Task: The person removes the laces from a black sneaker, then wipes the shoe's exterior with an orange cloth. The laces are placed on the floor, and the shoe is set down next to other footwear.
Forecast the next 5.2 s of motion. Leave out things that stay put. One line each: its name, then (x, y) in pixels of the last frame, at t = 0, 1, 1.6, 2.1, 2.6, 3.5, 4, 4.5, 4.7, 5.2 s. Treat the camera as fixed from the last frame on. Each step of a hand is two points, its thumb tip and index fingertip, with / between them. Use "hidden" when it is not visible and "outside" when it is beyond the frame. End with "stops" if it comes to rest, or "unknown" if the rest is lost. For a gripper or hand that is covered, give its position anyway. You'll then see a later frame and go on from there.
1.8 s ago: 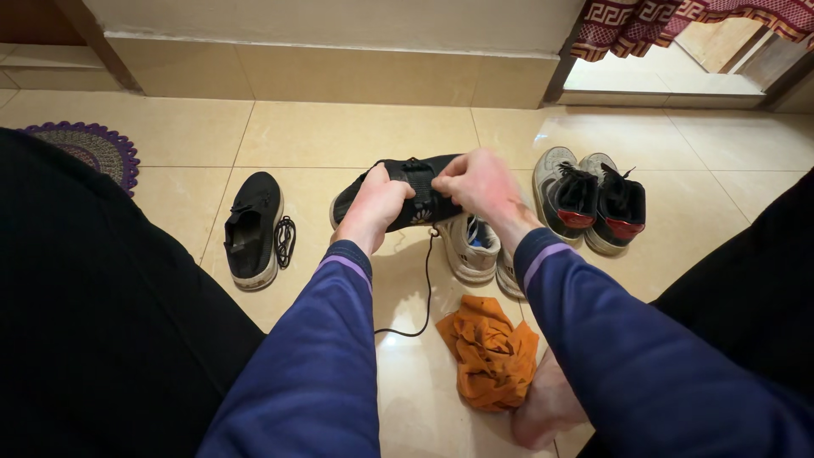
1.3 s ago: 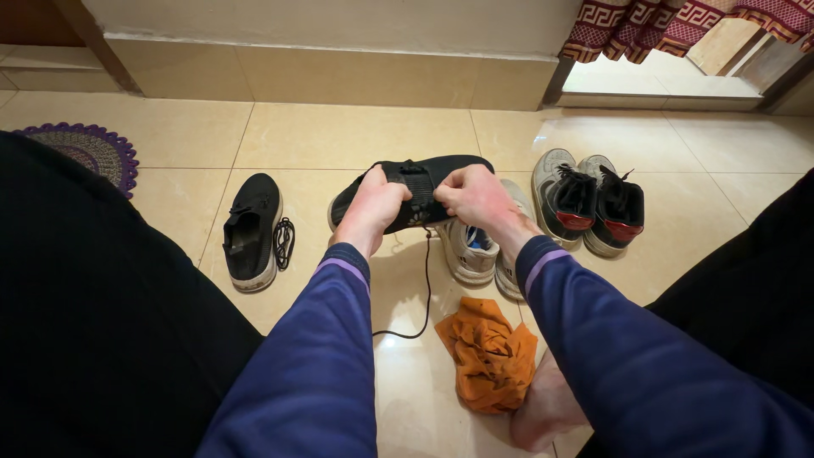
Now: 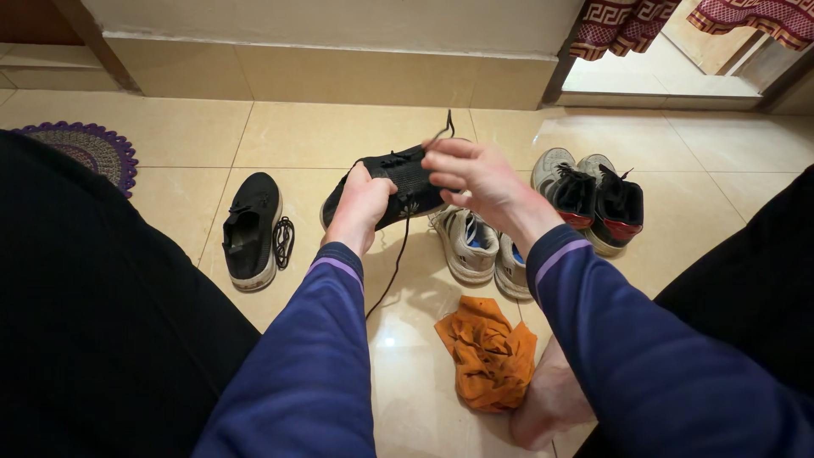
black sneaker: (398, 182) (416, 190) (405, 187) (407, 185) (415, 192) (397, 189) (388, 183) (392, 181) (403, 181) (406, 181)
black shoelace: (407, 226) (426, 217) (432, 175) (417, 209) (426, 211) (403, 205) (479, 58) (423, 285) (423, 280) (423, 277)
left hand: (391, 186)/(385, 173) (407, 195)/(404, 185) (397, 193)/(393, 180) (396, 193)/(393, 180) (404, 200)/(402, 186) (389, 191)/(385, 174) (376, 187)/(372, 172) (385, 182)/(378, 168) (398, 184)/(381, 163) (398, 181)/(392, 171)
right hand: (433, 161)/(427, 153) (439, 186)/(441, 199) (442, 130)/(444, 142) (428, 187)/(438, 203) (436, 195)/(445, 208) (408, 158)/(407, 171) (533, 18)/(522, 39) (438, 158)/(434, 149) (428, 176)/(438, 155) (428, 181)/(428, 179)

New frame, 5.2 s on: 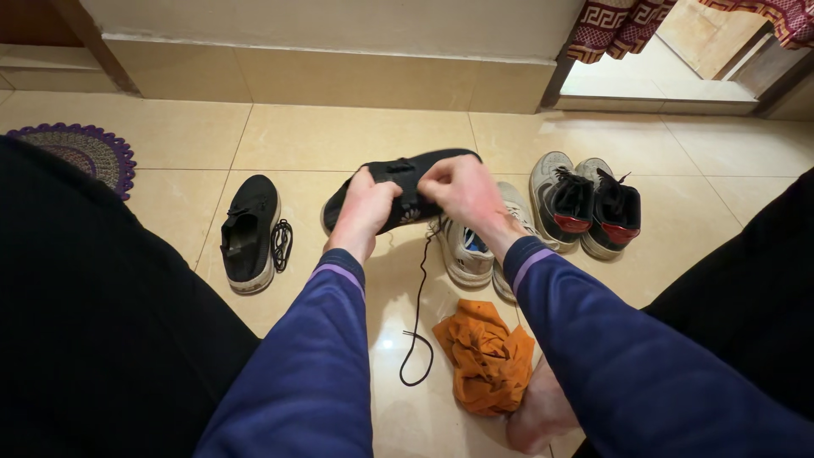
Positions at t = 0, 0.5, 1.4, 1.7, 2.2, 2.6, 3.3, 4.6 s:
left hand: (396, 187)/(390, 177) (386, 184)/(377, 173) (403, 195)/(396, 182) (382, 187)/(374, 177) (402, 191)/(395, 180) (404, 192)/(396, 182) (383, 190)/(374, 181) (385, 189)/(377, 179)
right hand: (426, 187)/(426, 185) (420, 177)/(427, 173) (430, 191)/(433, 194) (413, 214)/(417, 217) (423, 187)/(435, 181) (429, 189)/(436, 185) (411, 230)/(410, 236) (416, 229)/(419, 237)

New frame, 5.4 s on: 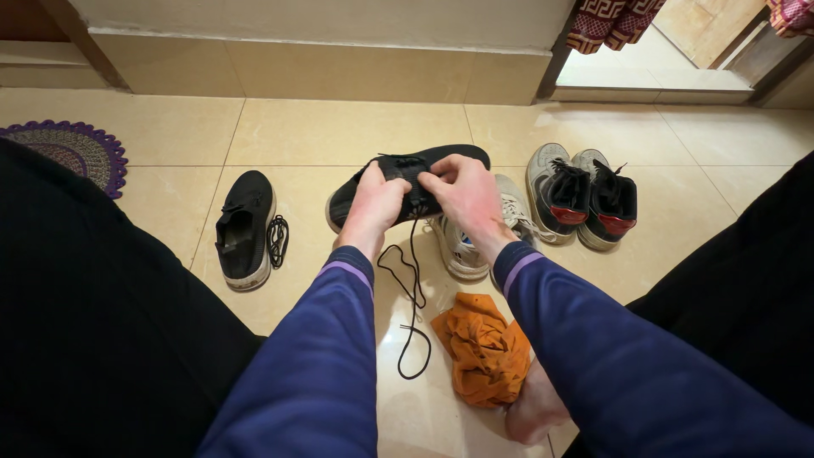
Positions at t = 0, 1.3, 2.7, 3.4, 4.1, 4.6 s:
black sneaker: (412, 182) (368, 203) (344, 224) stops
black shoelace: (413, 293) (413, 291) (413, 281) (429, 277) (395, 279) (394, 278)
left hand: (405, 185)/(400, 173) (364, 189)/(351, 189) (415, 198)/(414, 196) (440, 205)/(452, 212) (421, 199)/(433, 204) (425, 201)/(431, 188)
right hand: (425, 178)/(437, 172) (429, 206)/(431, 216) (432, 197)/(428, 203) (464, 153)/(463, 142) (419, 190)/(433, 218) (435, 197)/(429, 200)

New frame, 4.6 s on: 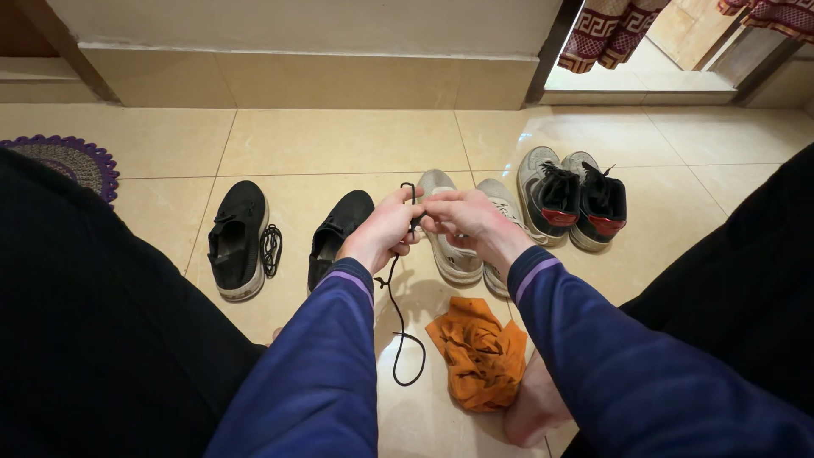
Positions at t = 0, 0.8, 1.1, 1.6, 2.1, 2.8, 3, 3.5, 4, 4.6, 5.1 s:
black shoelace: (389, 285) (385, 281) (387, 259) (389, 264) (408, 246) (411, 232) (414, 228) stops
right hand: (428, 203)/(422, 206) (418, 203)/(424, 223) (468, 193)/(465, 197) (427, 204)/(428, 212) (443, 202)/(443, 192) (443, 198)/(441, 192) (464, 189)/(463, 185) (469, 189)/(471, 181) (449, 198)/(451, 186) (444, 198)/(446, 186) (435, 205)/(437, 193)

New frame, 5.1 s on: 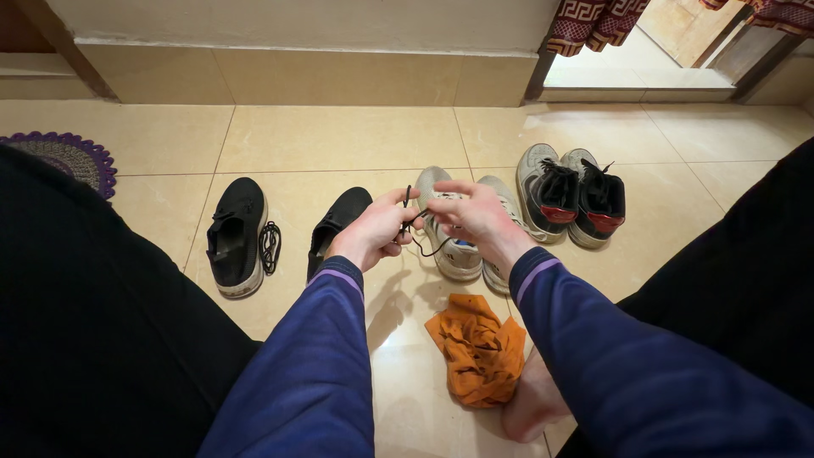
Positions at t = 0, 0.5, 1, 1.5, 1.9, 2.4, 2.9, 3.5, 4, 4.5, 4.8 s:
left hand: (412, 210)/(419, 195) (413, 210)/(421, 198) (405, 217)/(415, 200) (411, 226)/(406, 199) (416, 217)/(420, 211) (412, 211)/(413, 206) (413, 222)/(419, 206) (419, 225)/(421, 207) (420, 211)/(426, 220) (422, 214)/(428, 225) (425, 215)/(430, 226)

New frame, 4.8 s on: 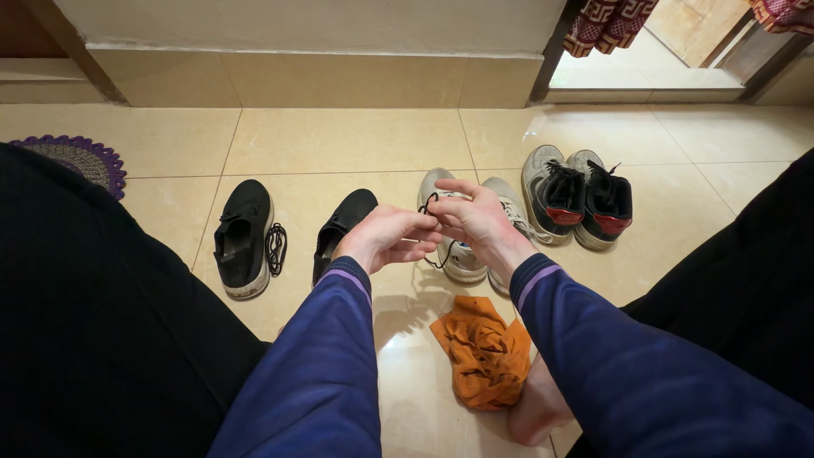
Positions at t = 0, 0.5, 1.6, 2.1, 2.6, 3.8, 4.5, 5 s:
black shoelace: (434, 229) (432, 221) (459, 221) (447, 225) (452, 228) (432, 225) (441, 152) (471, 196)
left hand: (432, 218)/(437, 228) (431, 213)/(438, 224) (339, 280)/(341, 291) (339, 233)/(346, 243) (402, 225)/(400, 218) (431, 169)/(431, 163) (381, 152)/(383, 153) (442, 205)/(444, 205)
right hand: (435, 203)/(437, 185) (434, 200)/(436, 182) (597, 139)/(594, 129) (601, 131)/(591, 126) (448, 184)/(437, 171) (445, 162)/(441, 147) (462, 132)/(462, 161) (509, 134)/(503, 154)

